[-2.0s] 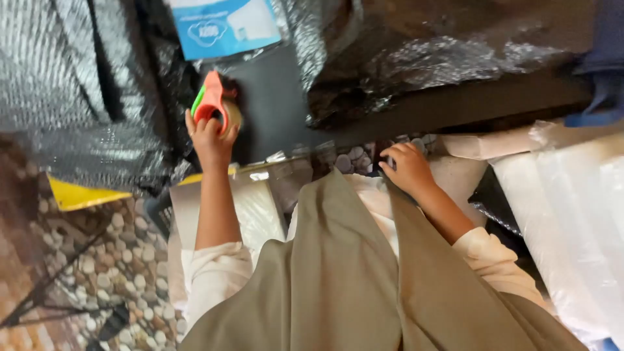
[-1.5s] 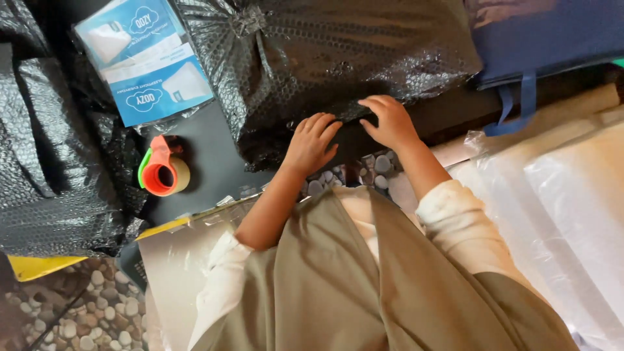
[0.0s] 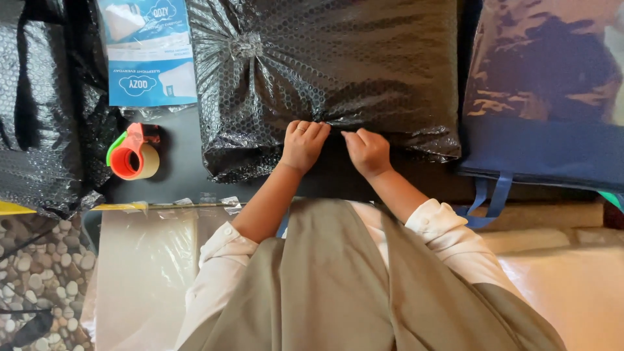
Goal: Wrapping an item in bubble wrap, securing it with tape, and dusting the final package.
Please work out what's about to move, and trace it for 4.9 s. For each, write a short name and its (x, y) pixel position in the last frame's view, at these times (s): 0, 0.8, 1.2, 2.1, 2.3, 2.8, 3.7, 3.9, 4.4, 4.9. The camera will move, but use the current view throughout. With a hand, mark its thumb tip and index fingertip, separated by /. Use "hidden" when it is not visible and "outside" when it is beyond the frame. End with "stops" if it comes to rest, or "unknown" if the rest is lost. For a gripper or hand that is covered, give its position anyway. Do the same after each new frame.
black bubble-wrapped package: (327, 73) (307, 88) (285, 84) (331, 77) (332, 79) (324, 85) (343, 75) (339, 77) (329, 83) (321, 94)
clear tape strip: hidden (136, 211) (142, 211) (125, 220) (210, 199) (335, 137) (339, 117) (339, 118) hidden hidden
left hand: (324, 126)/(326, 128) (145, 208)/(135, 207) (137, 213)/(150, 208) (131, 215)/(129, 216) (216, 197)/(210, 191) (341, 137)/(333, 147) (338, 121)/(334, 108) (338, 122)/(338, 108) (206, 150)/(189, 138) (239, 176)/(231, 154)
right hand: (344, 131)/(351, 143) (327, 157)/(326, 130) (318, 156)/(322, 132) (343, 152)/(337, 134) (351, 152)/(344, 135) (344, 158)/(340, 135) (350, 140)/(342, 126) (351, 137)/(344, 125) (281, 172)/(273, 163) (253, 161)/(254, 166)

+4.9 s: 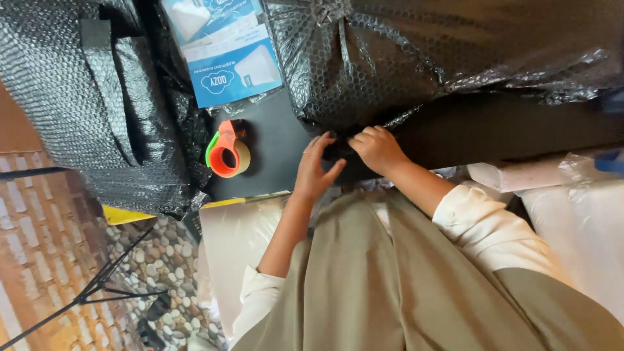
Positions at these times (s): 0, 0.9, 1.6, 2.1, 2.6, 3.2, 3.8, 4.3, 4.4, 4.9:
black bubble-wrapped package: (429, 49) (423, 38) (414, 54) (362, 84) (358, 79) (392, 74) (418, 72) (420, 77) (422, 76) (426, 22)
clear tape strip: hidden hidden hidden hidden (242, 206) (237, 182) (305, 116) (314, 105) (316, 106) hidden
left hand: (345, 160)/(334, 138) (313, 128)/(309, 124) (310, 112)/(306, 108) (191, 193)/(194, 190) (240, 207)/(241, 208) (243, 191)/(242, 188) (309, 123)/(306, 130) (314, 116)/(313, 101) (324, 121)/(316, 101) (469, 127)/(481, 109)
right hand: (353, 141)/(354, 145) (336, 118)/(337, 111) (316, 158)/(300, 144) (320, 133)/(299, 119) (318, 143)/(298, 118) (334, 131)/(314, 95) (341, 132)/(309, 107) (332, 126)/(316, 108) (335, 130)/(320, 119) (598, 95)/outside

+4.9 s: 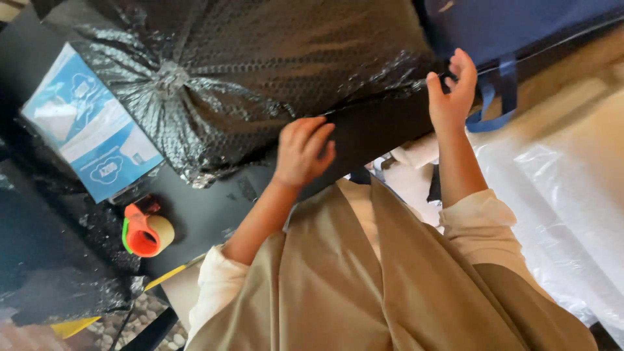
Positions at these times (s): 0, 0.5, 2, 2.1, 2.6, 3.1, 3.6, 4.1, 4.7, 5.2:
black bubble-wrapped package: (249, 68) (250, 42) (261, 25) (253, 29) (286, 70) (295, 74) (303, 77) (249, 102) (257, 56) (247, 65)
clear tape strip: hidden hidden hidden hidden hidden (208, 261) (211, 260) (375, 119) (384, 82) (370, 83)
left hand: (332, 142)/(332, 126) (385, 83)/(397, 69) (405, 44)/(405, 43) (401, 41)/(401, 41) (164, 253)/(164, 253) (204, 271)/(211, 267) (201, 269)/(203, 270) (368, 126)/(365, 124) (392, 81)/(372, 93) (370, 91)/(359, 73)
right hand: (430, 76)/(459, 51) (404, 61)/(422, 56) (394, 54)/(406, 31) (391, 51)/(401, 31) (393, 44)/(400, 25) unknown

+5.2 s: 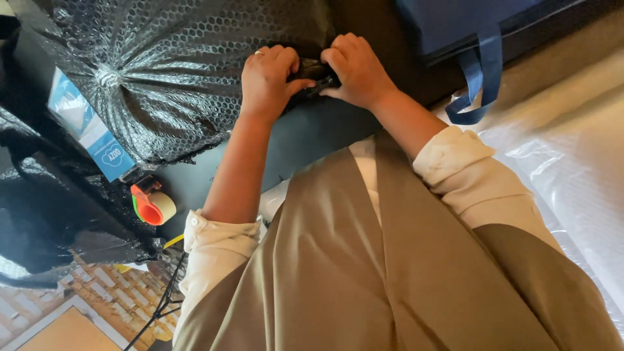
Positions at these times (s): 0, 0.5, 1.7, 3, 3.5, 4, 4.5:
black bubble-wrapped package: (185, 68) (169, 61) (195, 52) (150, 47) (112, 16) (125, 10) (149, 14)
left hand: (315, 85)/(291, 72) (301, 96)/(290, 72) (122, 88)/(89, 87) (205, 75)/(209, 67) (73, 90)/(79, 80) (236, 101)/(206, 56) (240, 93)/(229, 57)
right hand: (319, 92)/(326, 60) (308, 85)/(329, 57) (275, 178)/(278, 173) (270, 127)/(268, 120) (155, 21)/(152, 5) outside (264, 9)/outside

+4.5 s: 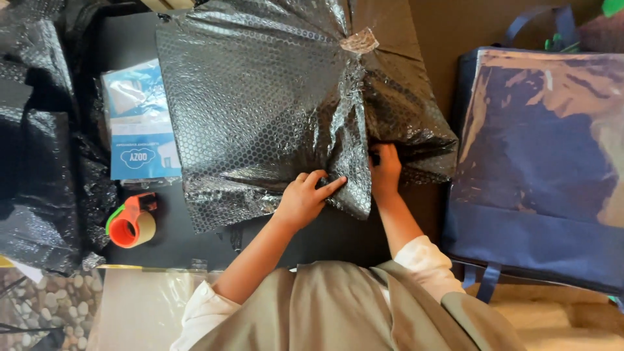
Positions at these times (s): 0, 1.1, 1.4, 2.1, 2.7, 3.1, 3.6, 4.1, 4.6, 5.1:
black bubble-wrapped package: (297, 109) (301, 116) (305, 117) (307, 118) (306, 123) (304, 122) (300, 143) (297, 192) (282, 198) (289, 195)
clear tape strip: hidden hidden hidden hidden hidden hidden hidden hidden (160, 289) (145, 310)
left hand: (322, 198)/(343, 179) (330, 201)/(333, 179) (289, 211)/(296, 189) (292, 196)/(296, 189) (291, 175)/(291, 171) (294, 168)/(290, 160) (282, 192)/(281, 190) (132, 253)/(136, 248) (187, 275)/(189, 272) (173, 296)/(175, 296)
right hand: (371, 158)/(374, 150) (350, 180)/(348, 171) (339, 204)/(349, 167) (316, 212)/(311, 171) (319, 169)/(318, 172) (320, 163)/(323, 146) (315, 192)/(317, 184) (307, 208)/(310, 203) stops

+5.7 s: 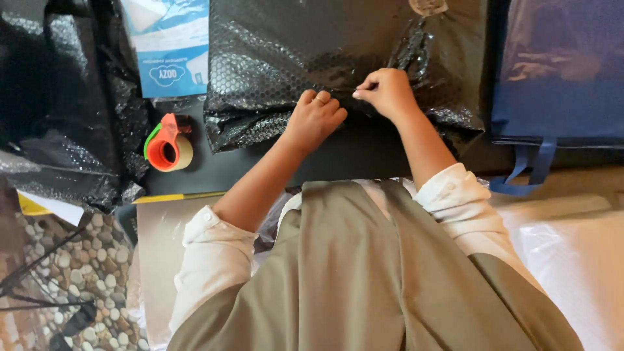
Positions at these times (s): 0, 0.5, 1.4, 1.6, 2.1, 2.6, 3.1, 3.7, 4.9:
black bubble-wrapped package: (346, 60) (349, 47) (349, 47) (349, 48) (351, 42) (368, 61) (359, 65) (365, 56) (367, 56)
clear tape strip: (338, 105) (359, 94) (356, 76) (347, 78) (342, 95) stops
left hand: (335, 110)/(334, 120) (340, 89)/(344, 85) (340, 115)/(340, 93) (334, 110)/(337, 84) (253, 127)/(221, 102) (252, 153)/(244, 160) (279, 163)/(277, 139) (285, 148)/(276, 141) (253, 120)/(241, 111)
right hand: (354, 96)/(359, 91) (356, 96)/(360, 90) (353, 94)/(351, 86) (345, 101)/(347, 82) (364, 112)/(359, 77) (302, 153)/(284, 140) (290, 154)/(298, 165) (284, 133)/(279, 128) (266, 121)/(270, 108)

